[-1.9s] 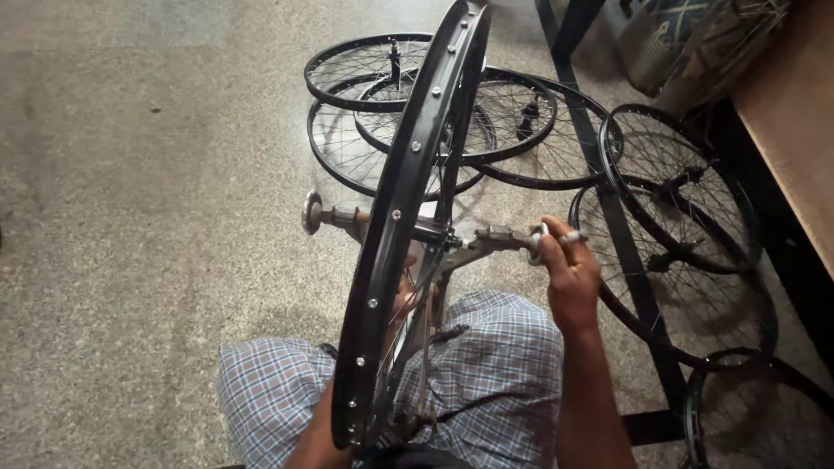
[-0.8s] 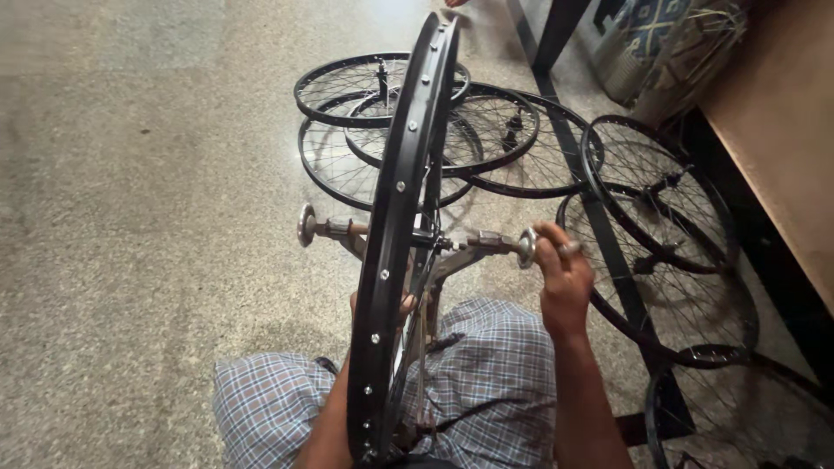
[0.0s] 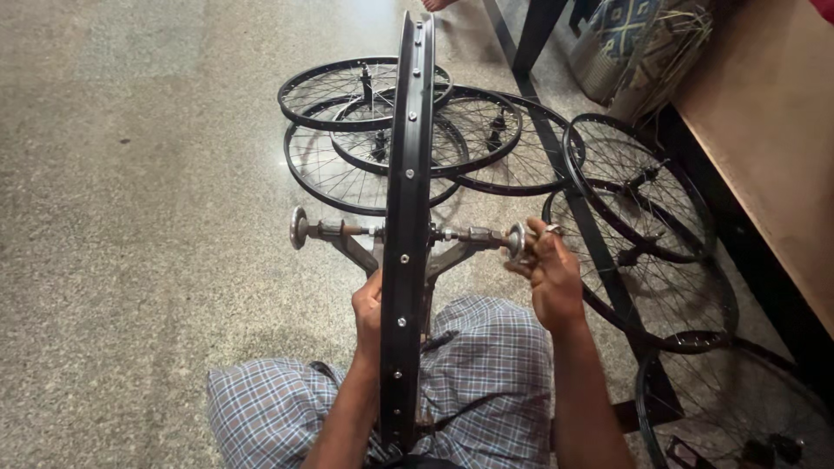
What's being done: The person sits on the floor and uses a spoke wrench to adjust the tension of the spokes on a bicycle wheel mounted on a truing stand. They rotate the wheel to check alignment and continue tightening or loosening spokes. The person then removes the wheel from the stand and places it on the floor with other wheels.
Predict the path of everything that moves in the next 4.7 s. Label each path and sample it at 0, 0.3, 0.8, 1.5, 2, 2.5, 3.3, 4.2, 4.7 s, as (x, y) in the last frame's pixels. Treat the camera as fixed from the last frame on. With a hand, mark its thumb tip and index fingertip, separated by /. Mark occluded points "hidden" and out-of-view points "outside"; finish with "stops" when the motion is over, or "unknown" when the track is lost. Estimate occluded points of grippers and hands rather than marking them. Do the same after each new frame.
small metal spoke wrench: (554, 229) (555, 228) (558, 226) (552, 219) (551, 218) (546, 219) (539, 220) (513, 215) (517, 223)
left hand: (400, 281)/(417, 277) (412, 287)/(414, 263) (406, 282)/(414, 262) (413, 284)/(417, 260) (415, 288)/(417, 266) (408, 288)/(411, 259) (402, 283)/(410, 259) (355, 236)/(339, 212) (338, 193)/(333, 187)
right hand: (550, 237)/(530, 225) (538, 236)/(516, 232) (546, 231)/(529, 225) (519, 252)/(524, 217) (534, 234)/(525, 223) (533, 222)/(513, 226) (517, 237)/(517, 217) (492, 223)/(498, 228) (497, 230)/(501, 231)

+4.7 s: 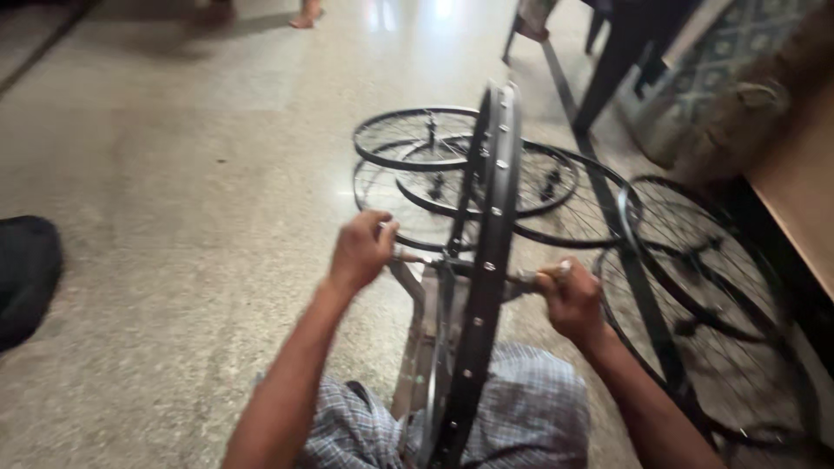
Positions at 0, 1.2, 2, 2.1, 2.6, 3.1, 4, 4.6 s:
small metal spoke wrench: (563, 268) (558, 270) (578, 264) (581, 264) (591, 261) hidden hidden hidden
left hand: (393, 224)/(388, 218) (387, 230)/(378, 234) (378, 224)/(378, 216) (387, 220)/(387, 215) stops
right hand: (542, 274)/(546, 275) (527, 272)/(536, 266) (561, 268)/(558, 269) (564, 273)/(560, 272) (569, 264)/(561, 265) (567, 262)/(558, 262) (575, 265)/(566, 262) (575, 266)/(564, 269)

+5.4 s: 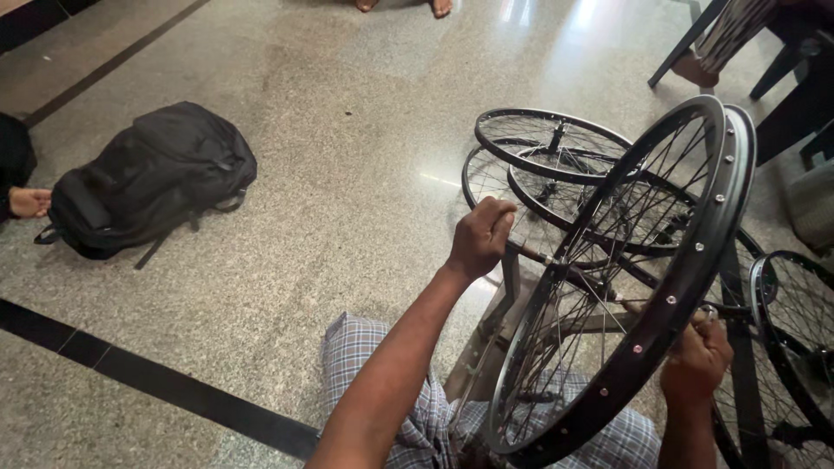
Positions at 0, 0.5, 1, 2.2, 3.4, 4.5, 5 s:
black spoked bicycle wheel: (612, 284) (612, 284) (612, 284) (612, 284) (546, 286) (585, 282) (564, 283)
small metal spoke wrench: (710, 314) (695, 314) (678, 314) (677, 309) (568, 380) (563, 363) (556, 366)
left hand: (509, 215)/(512, 208) (509, 231)/(510, 228) (505, 220)/(504, 218) (501, 227)/(507, 222) (465, 346)/(479, 366) (463, 433)/(470, 402) (447, 420)/(464, 393)
right hand: (680, 319)/(671, 320) (665, 337)/(664, 332) (663, 316)/(665, 334) (670, 306)/(665, 339) (567, 380)/(571, 366) (571, 368)/(567, 355) (557, 374)/(555, 362)

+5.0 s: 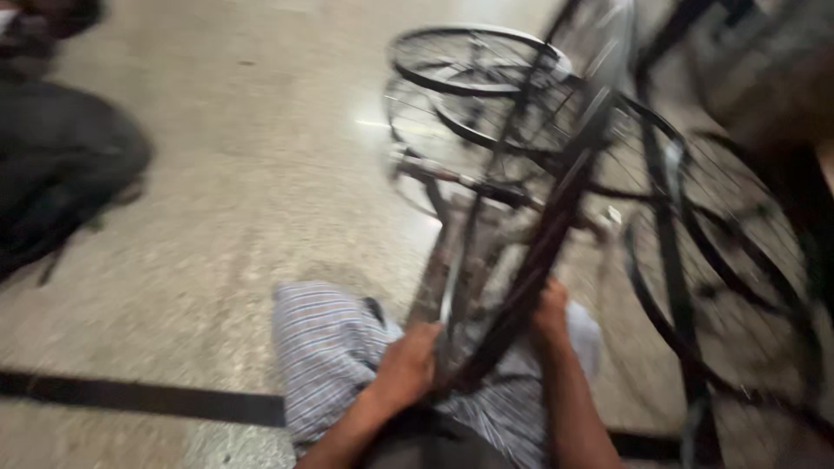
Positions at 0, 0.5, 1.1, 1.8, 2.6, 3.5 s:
black spoked bicycle wheel: (528, 202) (495, 204) (490, 205) (497, 206) (499, 202) (488, 197)
left hand: (426, 350)/(439, 323) (439, 384)/(444, 333) (441, 361)/(445, 332) (445, 365)/(449, 333) (442, 396)/(449, 378) (441, 387)/(442, 377)
right hand: (529, 292)/(526, 281) (523, 293)/(524, 280) (477, 299)/(487, 288) stops

